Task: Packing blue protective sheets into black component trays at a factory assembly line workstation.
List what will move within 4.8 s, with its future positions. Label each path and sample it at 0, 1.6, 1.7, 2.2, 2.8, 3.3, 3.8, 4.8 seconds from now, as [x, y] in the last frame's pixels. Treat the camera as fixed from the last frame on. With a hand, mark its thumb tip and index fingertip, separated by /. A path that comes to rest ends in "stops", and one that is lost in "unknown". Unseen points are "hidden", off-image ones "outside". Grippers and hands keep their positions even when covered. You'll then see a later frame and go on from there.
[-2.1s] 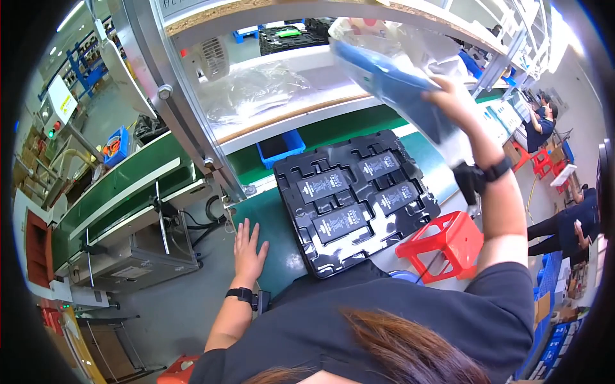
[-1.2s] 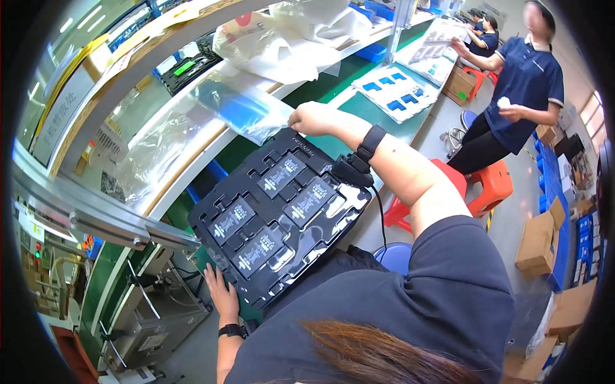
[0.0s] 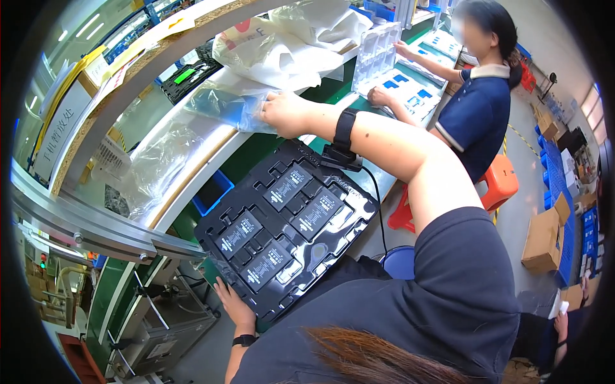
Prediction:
clear plastic bag of blue sheets: [227, 107] [210, 102] [210, 102] [211, 103] stops
long backing sheet with blue films: hidden hidden hidden hidden [232, 119] [259, 139] [243, 205] [236, 240]
right hand: [279, 122]/[268, 117] [240, 121]/[239, 120] [242, 120]/[240, 121] [245, 122]/[242, 121] [263, 126]/[256, 121] [303, 164]/[291, 158] [286, 235]/[271, 233] [287, 273]/[265, 253]

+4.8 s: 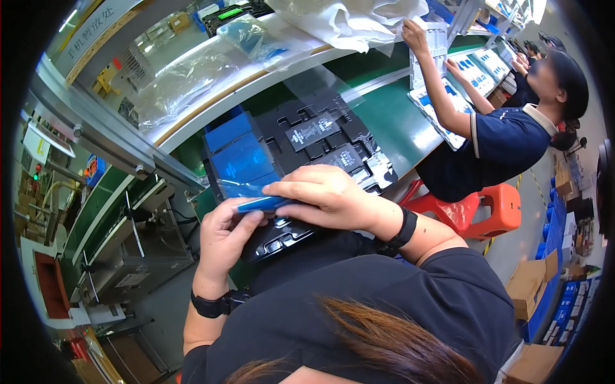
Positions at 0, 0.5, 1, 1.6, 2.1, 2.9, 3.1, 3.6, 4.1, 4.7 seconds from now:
long backing sheet with blue films: [244, 168] [291, 216] [264, 147] [211, 135] [244, 167] [239, 185] stops
left hand: [257, 215]/[257, 199] [259, 264]/[195, 157] [261, 251]/[252, 210] [231, 198]/[191, 158] [242, 208]/[238, 191] [186, 214]/[229, 210] [187, 214]/[231, 211] [194, 212]/[231, 212] [197, 211]/[233, 211] [203, 212]/[231, 210]
right hand: [288, 217]/[272, 187] [307, 177]/[285, 166] [290, 136]/[276, 128] [261, 176]/[273, 82] [268, 208]/[262, 192] [351, 149]/[359, 149] [338, 151]/[347, 150] [339, 156]/[349, 153] [339, 157]/[349, 154] [361, 141]/[351, 122]

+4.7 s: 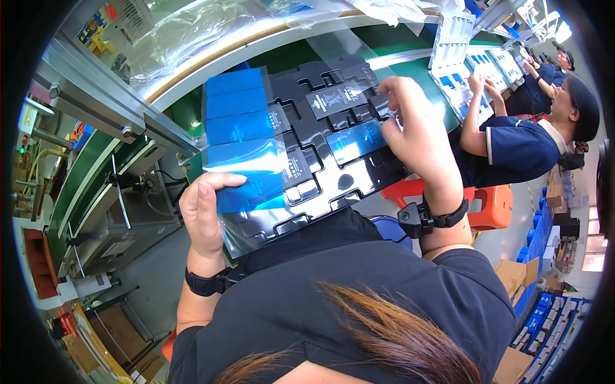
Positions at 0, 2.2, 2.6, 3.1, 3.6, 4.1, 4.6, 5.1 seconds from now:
long backing sheet with blue films: [246, 154] [264, 153] [264, 153] [262, 151] [260, 157] [260, 152] stops
clear liner with blue end strip: [341, 46] [329, 44] [334, 35] [347, 38] [336, 36] [324, 37] [325, 38] [341, 56]
left hand: [203, 184]/[236, 181] [240, 188]/[245, 172] [239, 187]/[244, 172] [236, 181]/[249, 176] [232, 199]/[245, 171] [233, 183]/[245, 170] [230, 180]/[245, 171] [232, 176]/[248, 172]
right hand: [391, 119]/[385, 97] [349, 48]/[356, 49] [364, 28]/[354, 22] [377, 26]/[362, 2] [368, 34]/[355, 20] [366, 30]/[351, 32] [363, 41]/[346, 33] [377, 20]/[350, 19]

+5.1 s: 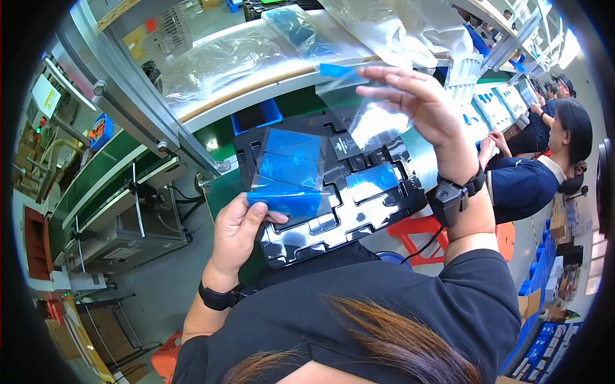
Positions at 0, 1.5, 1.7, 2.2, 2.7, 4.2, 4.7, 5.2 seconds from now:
long backing sheet with blue films: [287, 184] [289, 179] [287, 180] [278, 195] [222, 209] [229, 213] stops
clear liner with blue end strip: [363, 106] [299, 34] [302, 44] stops
small blue protective film: hidden hidden hidden hidden [297, 102] [283, 160] stops
left hand: [261, 204]/[274, 202] [265, 206]/[276, 203] [264, 204]/[276, 205] [266, 207]/[266, 222] [177, 236]/[202, 205] [213, 217]/[216, 208] stops
right hand: [396, 75]/[373, 71] [310, 54]/[315, 40] [298, 59]/[312, 27] [301, 200]/[294, 187] [306, 96]/[313, 94] [286, 150]/[294, 149] [284, 158]/[293, 150] [298, 161]/[300, 154]

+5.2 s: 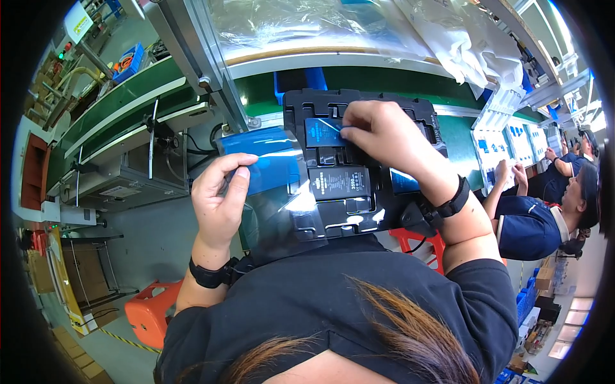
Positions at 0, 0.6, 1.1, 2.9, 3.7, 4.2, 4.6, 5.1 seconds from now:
long backing sheet with blue films: [261, 170] [252, 171] [251, 172] [252, 173] [252, 176] [250, 174] [283, 165] [293, 183]
small blue protective film: [329, 132] [341, 111] [336, 128] [339, 120] [335, 130] stops
left hand: [244, 170]/[249, 160] [229, 168]/[234, 157] [230, 171]/[235, 161] [231, 169]/[236, 159] [230, 171]/[234, 160] [228, 171]/[233, 160] [262, 171]/[262, 129] [232, 175]/[257, 176]
right hand: [348, 136]/[350, 129] [362, 104]/[363, 108] [351, 116]/[355, 121] [361, 104]/[362, 108] [354, 116]/[356, 123] [349, 128]/[358, 112] [324, 175]/[309, 128] [417, 86]/[417, 76]

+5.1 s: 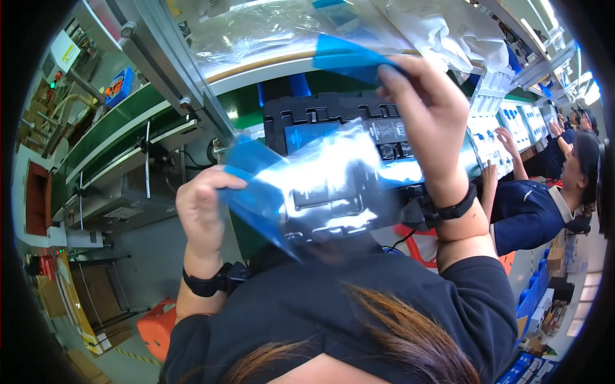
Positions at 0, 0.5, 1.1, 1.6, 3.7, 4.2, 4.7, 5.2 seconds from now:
long backing sheet with blue films: [274, 192] [244, 220] [244, 222] stops
small blue protective film: [354, 60] [389, 123] [387, 127] stops
left hand: [213, 191]/[241, 189] [176, 187]/[212, 173] unknown
right hand: [387, 80]/[386, 70] [401, 119]/[407, 122] unknown

